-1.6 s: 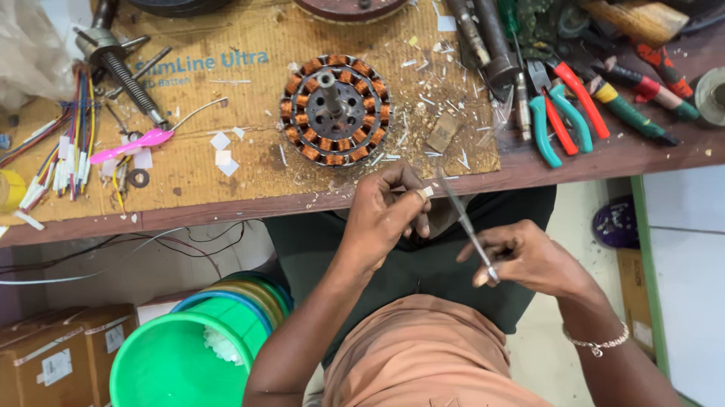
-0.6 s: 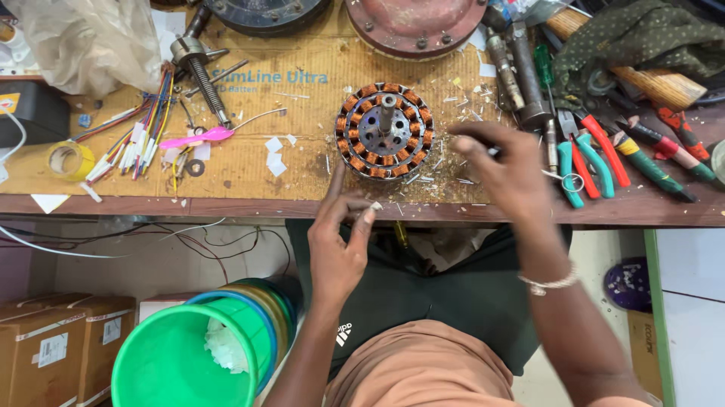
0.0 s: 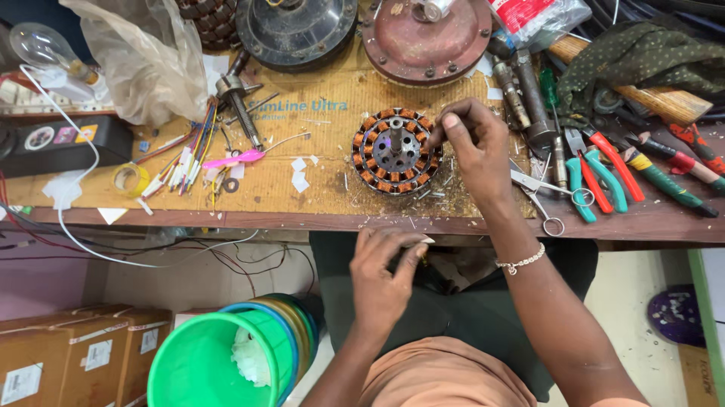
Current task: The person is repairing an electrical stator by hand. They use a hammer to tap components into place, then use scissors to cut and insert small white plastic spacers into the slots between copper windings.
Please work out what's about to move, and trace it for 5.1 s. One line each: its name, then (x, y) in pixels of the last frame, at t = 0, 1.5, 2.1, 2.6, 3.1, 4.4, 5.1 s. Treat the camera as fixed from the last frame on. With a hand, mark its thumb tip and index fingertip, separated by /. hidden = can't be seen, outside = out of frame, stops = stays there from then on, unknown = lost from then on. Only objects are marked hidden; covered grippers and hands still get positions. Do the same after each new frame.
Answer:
small white plastic spacer pieces: (427, 240) (397, 170) (352, 166) (385, 156) (386, 155) (386, 157) (391, 160)
left hand: (420, 244)/(418, 236) (403, 175)/(401, 167) (356, 167)/(355, 161) (383, 153)/(385, 149) (385, 152)/(385, 150) stops
right hand: (446, 115)/(439, 122) (415, 180)/(414, 138) (429, 159)/(431, 158) (429, 170)/(435, 169) (422, 178)/(429, 171) (421, 177)/(423, 173) (415, 172)/(420, 169)

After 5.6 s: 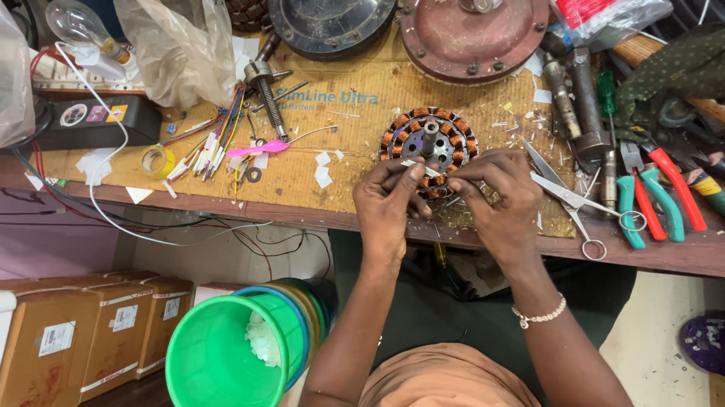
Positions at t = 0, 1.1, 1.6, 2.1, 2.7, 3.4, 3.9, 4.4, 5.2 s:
small white plastic spacer pieces: (420, 167) (430, 172) (437, 170) (449, 163) (461, 159) (447, 147) (377, 165) (408, 184) (388, 170)
left hand: (418, 166)/(419, 161) (429, 172)/(428, 165) (436, 174)/(435, 163) (448, 168)/(450, 150) (453, 165)/(456, 143) (437, 154)/(437, 133) (383, 168)/(382, 156) (410, 184)/(412, 175) (388, 168)/(389, 160)
right hand: (448, 180)/(456, 174) (454, 178)/(458, 168) (456, 180)/(461, 170) (461, 180)/(467, 165) (468, 164)/(471, 151) (465, 166)/(471, 155) (433, 177)/(438, 162) (424, 188)/(427, 176) (431, 186)/(437, 182)

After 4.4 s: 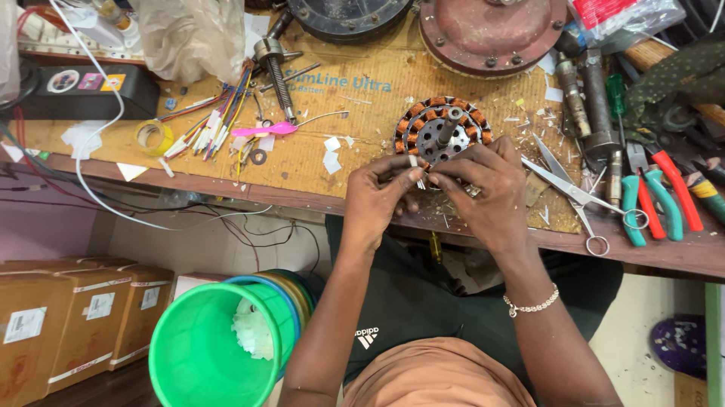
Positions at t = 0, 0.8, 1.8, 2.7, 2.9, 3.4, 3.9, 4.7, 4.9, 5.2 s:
small white plastic spacer pieces: (417, 172) (398, 156) (405, 144) (405, 143) (406, 142) (406, 144) (415, 152) (419, 155) (424, 156) (425, 160)
left hand: (419, 172)/(420, 164) (400, 155)/(400, 146) (404, 139)/(406, 135) (406, 140)/(406, 136) (405, 140)/(406, 136) (406, 139)/(407, 135) (412, 148)/(410, 143) (416, 153)/(411, 151) (419, 155)/(414, 152) (423, 158)/(416, 155)
right hand: (434, 177)/(439, 165) (441, 175)/(447, 172) (438, 179)/(447, 172) (436, 178)/(446, 172) (436, 177)/(447, 170) (436, 178)/(445, 170) (432, 174)/(442, 159) (455, 168)/(464, 162) (445, 168)/(456, 159) (449, 167)/(456, 160)

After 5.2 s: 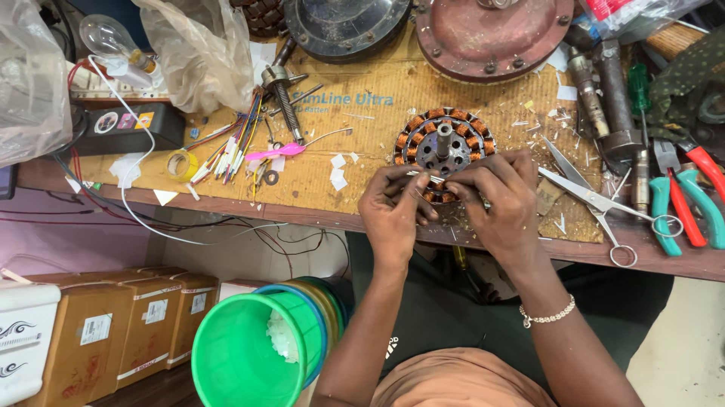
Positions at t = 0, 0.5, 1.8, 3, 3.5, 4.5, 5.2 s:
small white plastic spacer pieces: (426, 176) (430, 181) (440, 178) (424, 141) (372, 188) (402, 185) (399, 182)
left hand: (424, 175)/(418, 172) (436, 186)/(432, 173) (437, 173)/(436, 161) (424, 149)/(423, 136) (369, 182)/(371, 176) (396, 179)/(398, 186) (393, 178)/(395, 185)
right hand: (451, 182)/(457, 176) (447, 194)/(454, 179) (458, 191)/(461, 180) (462, 198)/(468, 182) (426, 194)/(426, 187) (428, 203)/(426, 197) (428, 200)/(424, 193)

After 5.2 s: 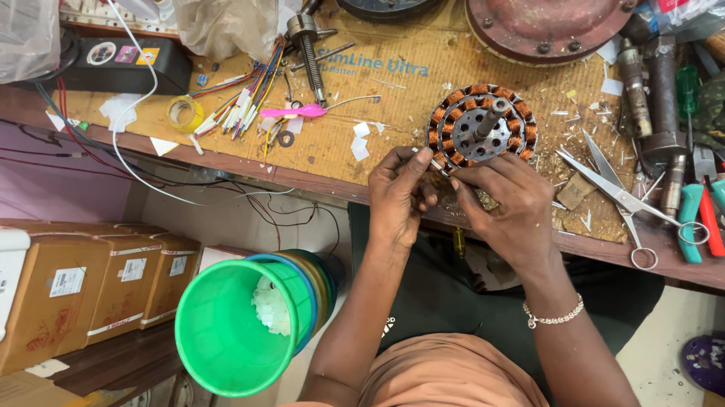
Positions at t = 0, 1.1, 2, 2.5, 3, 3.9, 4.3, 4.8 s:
small white plastic spacer pieces: (428, 158) (432, 168) (455, 177) (469, 177) (475, 187) (485, 184) (412, 177) (417, 154)
left hand: (424, 153)/(422, 161) (435, 167)/(429, 166) (459, 177)/(456, 173) (464, 179)/(461, 171) (473, 176)/(476, 167) (477, 173)/(483, 156) (411, 168)/(409, 145) (415, 142)/(419, 135)
right hand: (460, 181)/(459, 173) (466, 183)/(471, 174) (477, 187)/(485, 178) (483, 190)/(488, 179) (485, 188)/(494, 167) (540, 171)/(547, 172) (554, 167)/(542, 168) (537, 161)/(527, 160)

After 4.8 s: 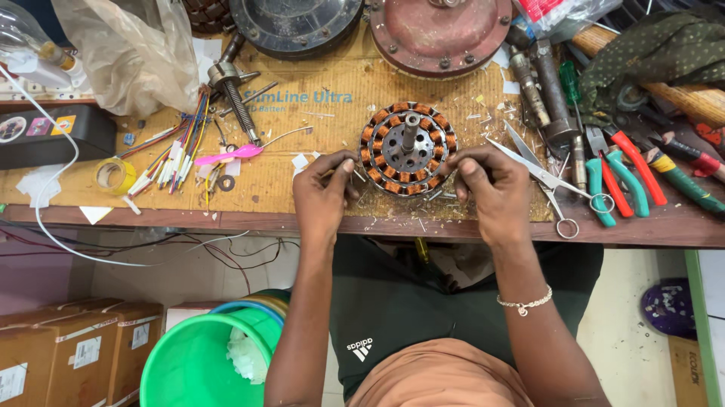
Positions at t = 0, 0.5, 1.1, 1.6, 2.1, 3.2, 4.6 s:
small white plastic spacer pieces: (356, 173) (348, 172) (395, 238) (398, 234) (378, 215) (381, 193) (402, 205)
left hand: (351, 162)/(354, 155) (338, 160)/(318, 136) (393, 226)/(392, 215) (394, 224)/(392, 215) (367, 204)/(366, 203) (368, 182)/(354, 181) (388, 204)/(333, 172)
right hand: (459, 160)/(452, 160) (438, 183)/(440, 178) (419, 228)/(410, 211) (412, 233)/(408, 214) (411, 216)/(416, 208) (413, 205)/(423, 196) (414, 205)/(420, 195)

